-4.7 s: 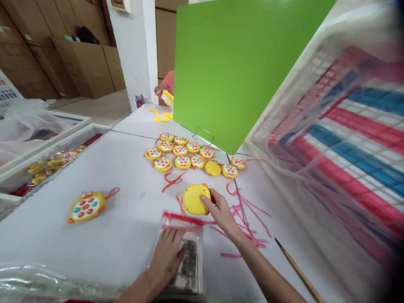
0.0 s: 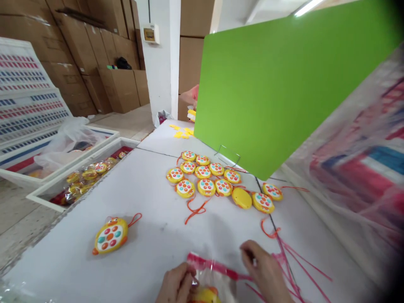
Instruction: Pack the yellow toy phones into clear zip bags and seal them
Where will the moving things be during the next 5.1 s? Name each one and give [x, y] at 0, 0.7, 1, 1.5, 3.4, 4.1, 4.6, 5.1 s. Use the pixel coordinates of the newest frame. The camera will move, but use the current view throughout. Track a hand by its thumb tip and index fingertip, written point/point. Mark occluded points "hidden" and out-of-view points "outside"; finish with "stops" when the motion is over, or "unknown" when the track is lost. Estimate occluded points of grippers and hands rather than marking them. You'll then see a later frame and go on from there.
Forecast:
yellow toy phone: [205, 296] outside outside outside hidden hidden hidden hidden
yellow toy phone: [242, 198] [242, 198] [242, 198] [242, 198] [241, 197] [229, 245] [236, 279] [230, 278]
clear plastic bag: [210, 284] outside outside outside hidden hidden hidden hidden
pink adhesive backing strip: hidden [202, 268] [239, 268] hidden hidden hidden hidden hidden
left hand: [194, 272]/[197, 281] [198, 274]/[205, 279] [196, 272]/[199, 276] [193, 275]/[193, 278] [200, 295]/[204, 279] [209, 293]/[216, 295] [210, 291]/[216, 293] [212, 292]/[220, 290]
right hand: [244, 253]/[243, 258] [200, 265]/[199, 269] [265, 260]/[261, 261] outside [237, 197]/[246, 192] [235, 257]/[229, 238] [244, 284]/[240, 262] [244, 291]/[233, 269]

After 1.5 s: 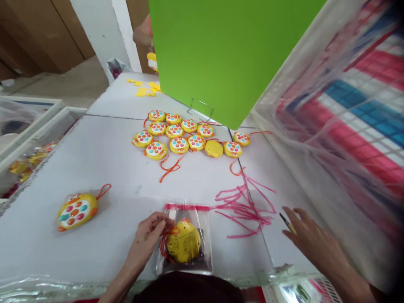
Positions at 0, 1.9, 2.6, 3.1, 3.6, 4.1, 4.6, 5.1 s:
yellow toy phone: [214, 149] [213, 149] [198, 190] [204, 212] [198, 213] [189, 221] [186, 252] [186, 252]
clear plastic bag: hidden [186, 235] [186, 235] [186, 235] [186, 235] [186, 235] [182, 246] [184, 248]
left hand: [167, 220]/[169, 221] [178, 230]/[180, 219] [187, 226]/[193, 225] [186, 225]/[191, 225] [188, 225]/[194, 222] [161, 223]/[164, 218] [174, 215]/[177, 220] [174, 220]/[182, 218]
right hand: [277, 223]/[275, 211] [210, 148]/[218, 143] [204, 197]/[198, 184] [211, 213]/[210, 199] [210, 219]/[203, 206] [200, 222]/[193, 207] [188, 232]/[194, 234] [176, 218]/[173, 219]

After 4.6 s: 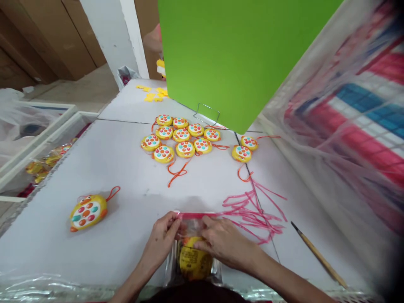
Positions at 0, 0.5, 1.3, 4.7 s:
yellow toy phone: [195, 258] [195, 259] [198, 247] hidden
yellow toy phone: [242, 153] [242, 153] [242, 153] [200, 177]
clear plastic bag: [194, 252] [196, 255] [206, 251] hidden
pink adhesive backing strip: hidden [192, 216] [211, 212] hidden
left hand: [182, 219]/[185, 224] [182, 225]/[190, 223] [178, 227]/[179, 229] unknown
right hand: [196, 238]/[202, 240] [184, 223]/[181, 223] [233, 231]/[223, 223] [201, 178]/[201, 168]

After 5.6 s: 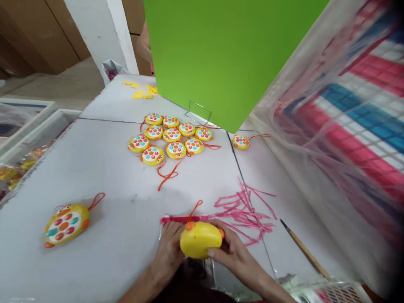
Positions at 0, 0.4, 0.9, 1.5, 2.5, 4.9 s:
yellow toy phone: [201, 240] [193, 223] [193, 232] [190, 264] [192, 256] hidden
yellow toy phone: [241, 142] [241, 142] [241, 142] [241, 142] [241, 142] [163, 205]
pink adhesive backing strip: hidden hidden hidden [183, 223] [256, 227] hidden
left hand: [190, 237]/[196, 229] [189, 245]/[198, 236] [158, 233]/[162, 225] [176, 226]/[180, 230] [172, 230]/[175, 234] unknown
right hand: [209, 250]/[204, 226] [201, 229]/[200, 214] [203, 240]/[198, 224] [189, 235]/[190, 236] [263, 231]/[268, 237] [206, 182]/[201, 173]

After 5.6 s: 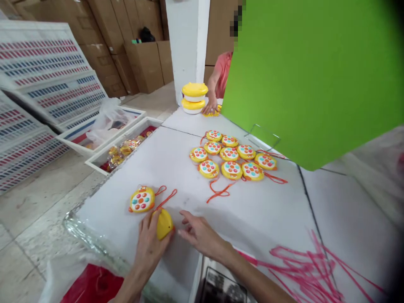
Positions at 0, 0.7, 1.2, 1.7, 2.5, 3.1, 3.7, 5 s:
yellow toy phone: [163, 224] [236, 221] [249, 224] [263, 227] outside [245, 257] [249, 272] [243, 297]
yellow toy phone: [142, 200] [154, 166] [206, 116] [216, 112] stops
clear plastic bag: [225, 279] [225, 279] [225, 279] [225, 279] [225, 279] [225, 279] [225, 292] [224, 288]
left hand: [168, 228]/[161, 210] [161, 170]/[159, 161] [209, 120]/[206, 119] unknown
right hand: [179, 233]/[176, 214] [244, 222]/[237, 214] unknown

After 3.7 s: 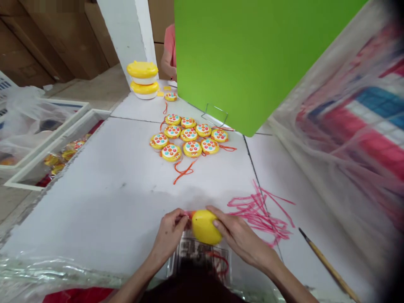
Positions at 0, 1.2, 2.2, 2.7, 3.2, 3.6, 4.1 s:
yellow toy phone: [206, 226] [203, 248] [197, 249] hidden hidden hidden hidden
yellow toy phone: [210, 146] [210, 146] [210, 146] [207, 145] [213, 168] [211, 209] [202, 211]
left hand: [189, 214]/[192, 221] [184, 219]/[185, 223] [176, 226]/[170, 231] unknown
right hand: [215, 223]/[206, 214] [266, 222]/[260, 214] [219, 226]/[209, 229] [206, 153]/[204, 138] [215, 164]/[213, 158] [216, 208]/[209, 193] [212, 217]/[206, 198]

